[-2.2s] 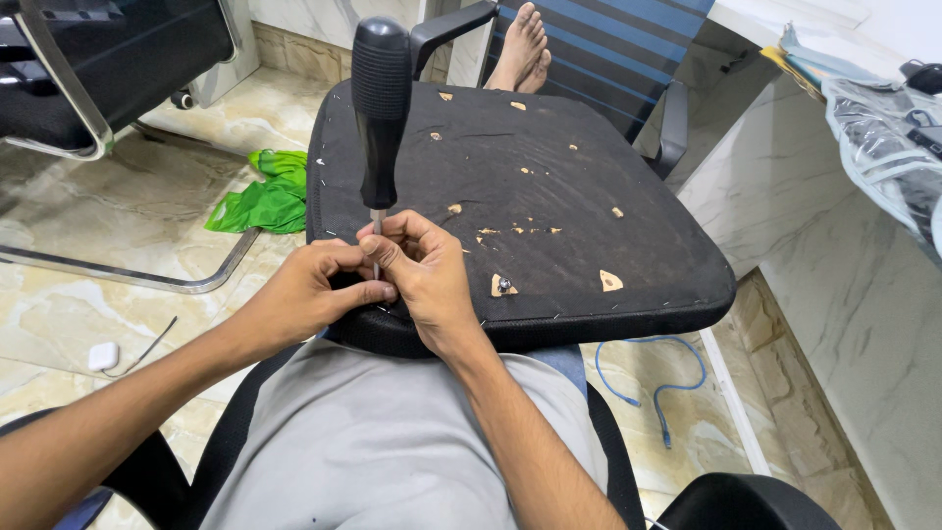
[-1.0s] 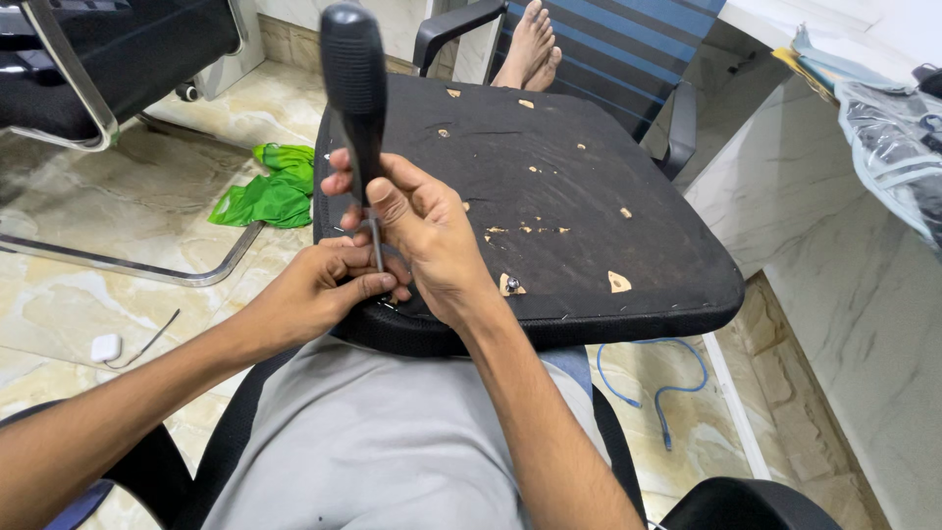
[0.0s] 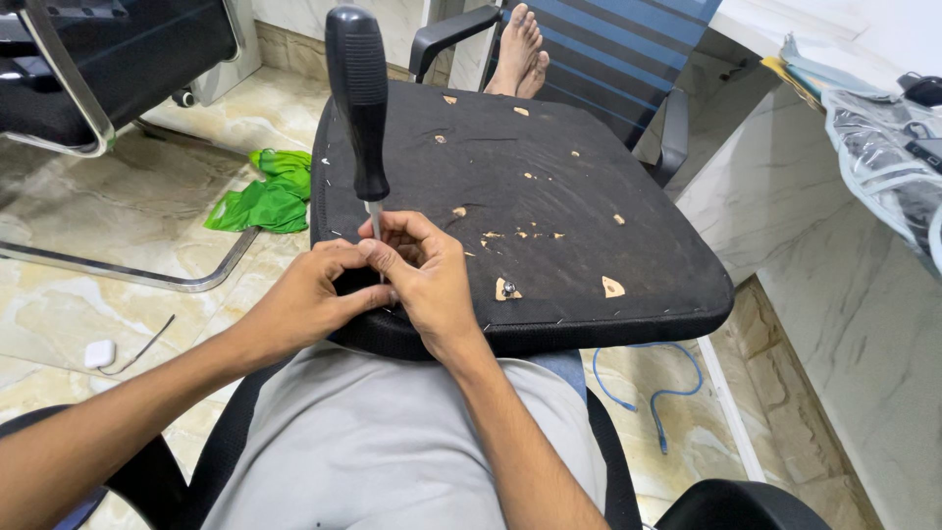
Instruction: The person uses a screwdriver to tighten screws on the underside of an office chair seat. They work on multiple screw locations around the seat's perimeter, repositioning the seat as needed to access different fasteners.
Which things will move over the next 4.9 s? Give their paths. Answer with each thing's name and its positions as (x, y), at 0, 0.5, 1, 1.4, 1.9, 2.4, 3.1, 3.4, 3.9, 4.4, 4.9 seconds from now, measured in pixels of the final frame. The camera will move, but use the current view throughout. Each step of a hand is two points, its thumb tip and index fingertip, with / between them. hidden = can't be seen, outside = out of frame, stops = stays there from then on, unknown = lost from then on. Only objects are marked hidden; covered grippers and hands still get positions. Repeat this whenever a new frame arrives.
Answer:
black-handled screwdriver: (367, 147) (382, 148) (554, 149) (632, 184) (614, 186) (589, 175) (561, 161) (571, 165) (564, 163) (548, 170) (577, 173)
left hand: (388, 295)/(393, 279) (384, 290)/(390, 287) (368, 277)/(383, 271) (433, 355)/(442, 316) (500, 255)/(512, 257) (531, 291)/(522, 265) (520, 276)/(524, 271) stops
right hand: (364, 244)/(365, 231) (380, 235)/(374, 227) (482, 205)/(477, 203) (563, 228)/(557, 227) (551, 237)/(546, 230) (530, 238)/(536, 230) (528, 241)/(524, 227) (529, 237)/(532, 225) (522, 239)/(525, 232) (521, 243)/(520, 235) (531, 246)/(524, 230)

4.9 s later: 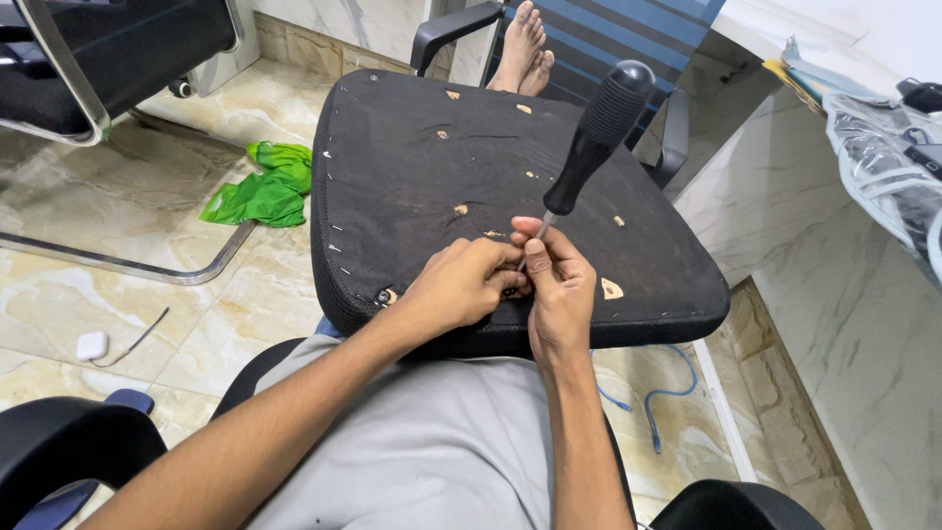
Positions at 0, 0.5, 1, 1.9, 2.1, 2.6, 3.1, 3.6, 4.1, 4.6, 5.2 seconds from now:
black-handled screwdriver: (577, 172) (601, 182) (584, 175) (583, 181) (577, 176) (583, 176) (578, 175) (567, 175) stops
right hand: (530, 245)/(522, 229) (539, 240)/(526, 225) (532, 240)/(528, 232) (524, 243)/(518, 230) (537, 243)/(521, 229) (532, 239)/(531, 231) (524, 236)/(531, 232) (519, 234)/(523, 229) (538, 241)/(533, 228) (536, 238)/(532, 230) (546, 197)/(546, 174)

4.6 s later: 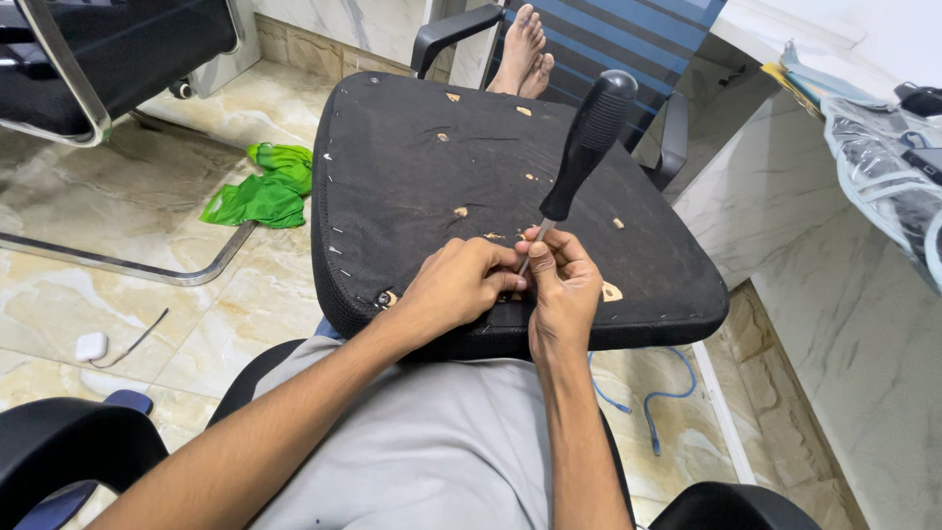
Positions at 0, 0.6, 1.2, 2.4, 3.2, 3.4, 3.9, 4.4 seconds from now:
black-handled screwdriver: (570, 177) (569, 172) (561, 166) (589, 182) (654, 308) (659, 303) (683, 239) (635, 285)
black chair seat cushion: (509, 212) (509, 212) (509, 212) (509, 212) (508, 212) (506, 212) (473, 212) (466, 210)
left hand: (521, 281)/(524, 277) (521, 286)/(516, 283) (522, 282)/(520, 285) (518, 267)/(524, 247) (344, 174)/(338, 178) (341, 179)/(357, 194) (387, 254)/(367, 271) (291, 166)/(243, 168)
right hand: (536, 240)/(532, 232) (546, 199)/(546, 176) (559, 189)/(536, 175) (571, 192)/(558, 182) (667, 300)/(638, 294) (668, 297)/(643, 289) (700, 214)/(675, 219) (636, 278)/(619, 290)

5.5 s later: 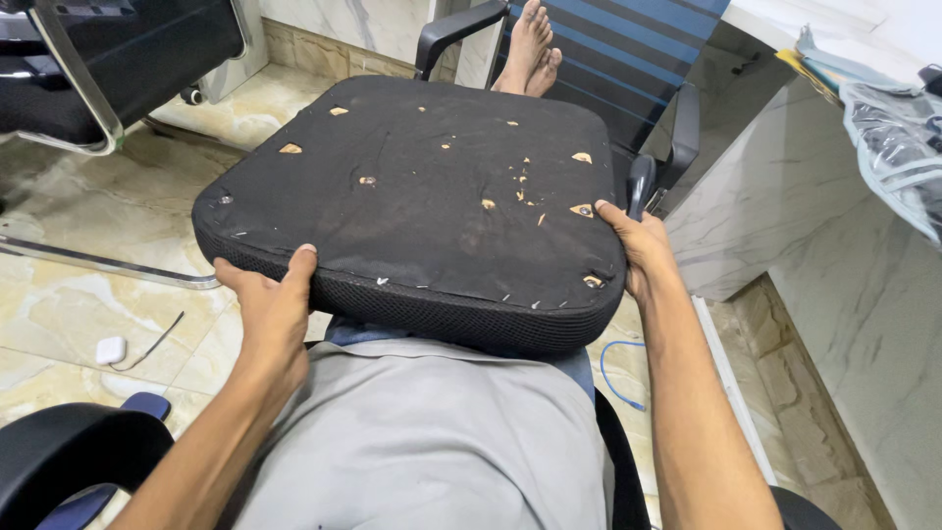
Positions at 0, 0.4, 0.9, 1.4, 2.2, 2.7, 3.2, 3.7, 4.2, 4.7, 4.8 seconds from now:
black-handled screwdriver: (637, 206) (700, 215) (702, 267) (703, 255) (659, 243) (562, 119) (467, 148) (462, 147) (463, 145) (458, 142) (455, 141)
black chair seat cushion: (427, 203) (479, 226) (507, 230) (511, 233) (524, 218) stops
small metal screw: (225, 199) (225, 199) (225, 199) (225, 199) (225, 199) (225, 199) (225, 199) (225, 199) (399, 275) hidden hidden
left hand: (310, 251)/(219, 264) (388, 293)/(285, 311) (363, 336)/(373, 300) (352, 200)/(342, 188) (382, 208)/(355, 186) (403, 226)/(416, 209) (389, 258)/(406, 255) (383, 266)/(404, 258) (393, 279)/(411, 264) (395, 276)/(404, 269) (395, 275)/(404, 268)
right hand: (602, 204)/(603, 206) (667, 225)/(664, 231) (678, 264)/(662, 274) (679, 239)/(681, 276) (651, 244)/(669, 226) (538, 135)/(525, 124) (464, 161)/(445, 115) (463, 159)/(442, 105) (464, 161)/(443, 97) (466, 152)/(435, 136) (464, 152)/(432, 136)

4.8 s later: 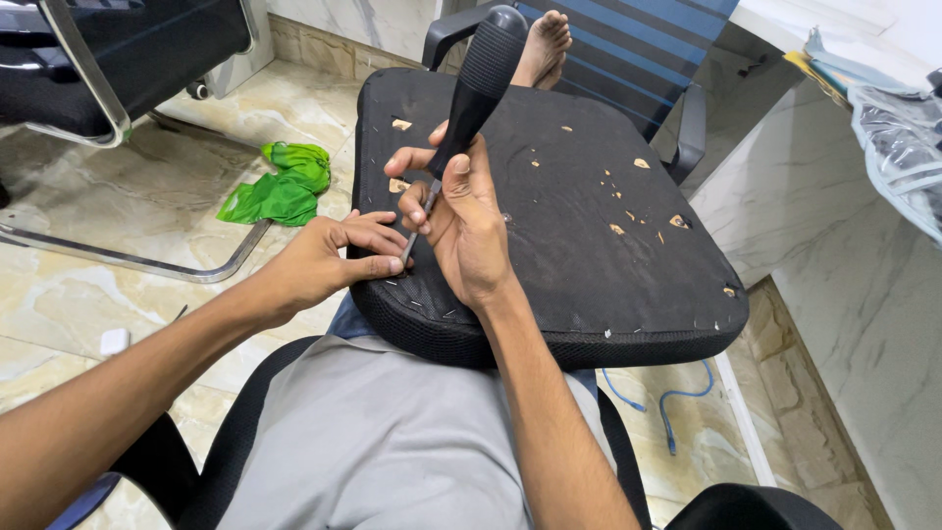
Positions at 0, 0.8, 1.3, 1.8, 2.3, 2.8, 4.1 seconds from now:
black-handled screwdriver: (458, 138) (414, 121) (400, 128) (378, 129) (408, 129) (415, 126) (397, 124)
right hand: (466, 149)/(434, 134) (426, 141)/(390, 139) (430, 142)/(369, 166) (378, 214)/(377, 198) (393, 210)/(384, 206) (401, 204)/(389, 202) (382, 218)/(383, 215)

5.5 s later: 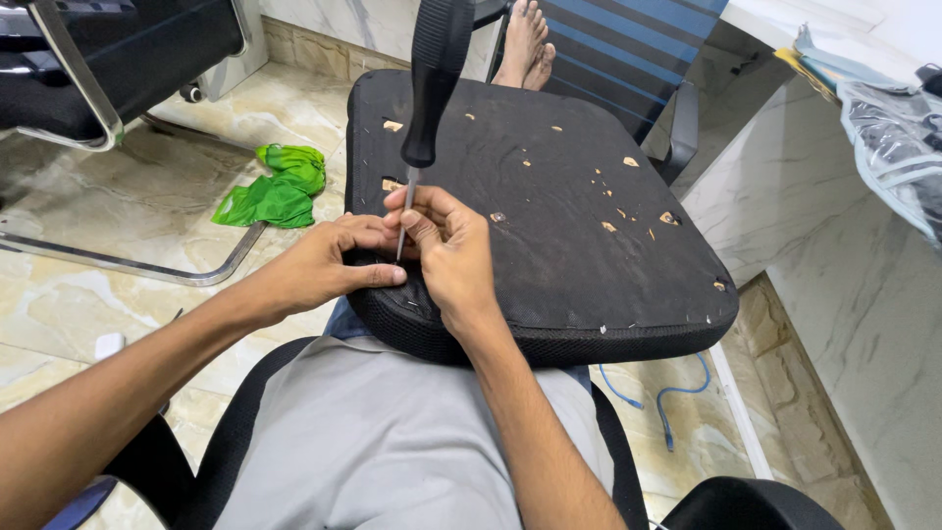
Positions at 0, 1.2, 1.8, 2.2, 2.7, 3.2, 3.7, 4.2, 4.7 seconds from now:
black-handled screwdriver: (422, 130) (468, 126) (392, 219) (376, 229) stops
left hand: (399, 282)/(405, 258) (397, 279)/(408, 269) (384, 245)/(387, 214) (366, 238)/(380, 218) stops
right hand: (399, 208)/(392, 201) (430, 193)/(417, 193) (448, 236)/(440, 231) (364, 282)/(387, 267) (381, 279)/(387, 259) (394, 275)/(377, 269) (399, 276)/(377, 264) (381, 278)/(383, 259) (387, 277)/(371, 263)

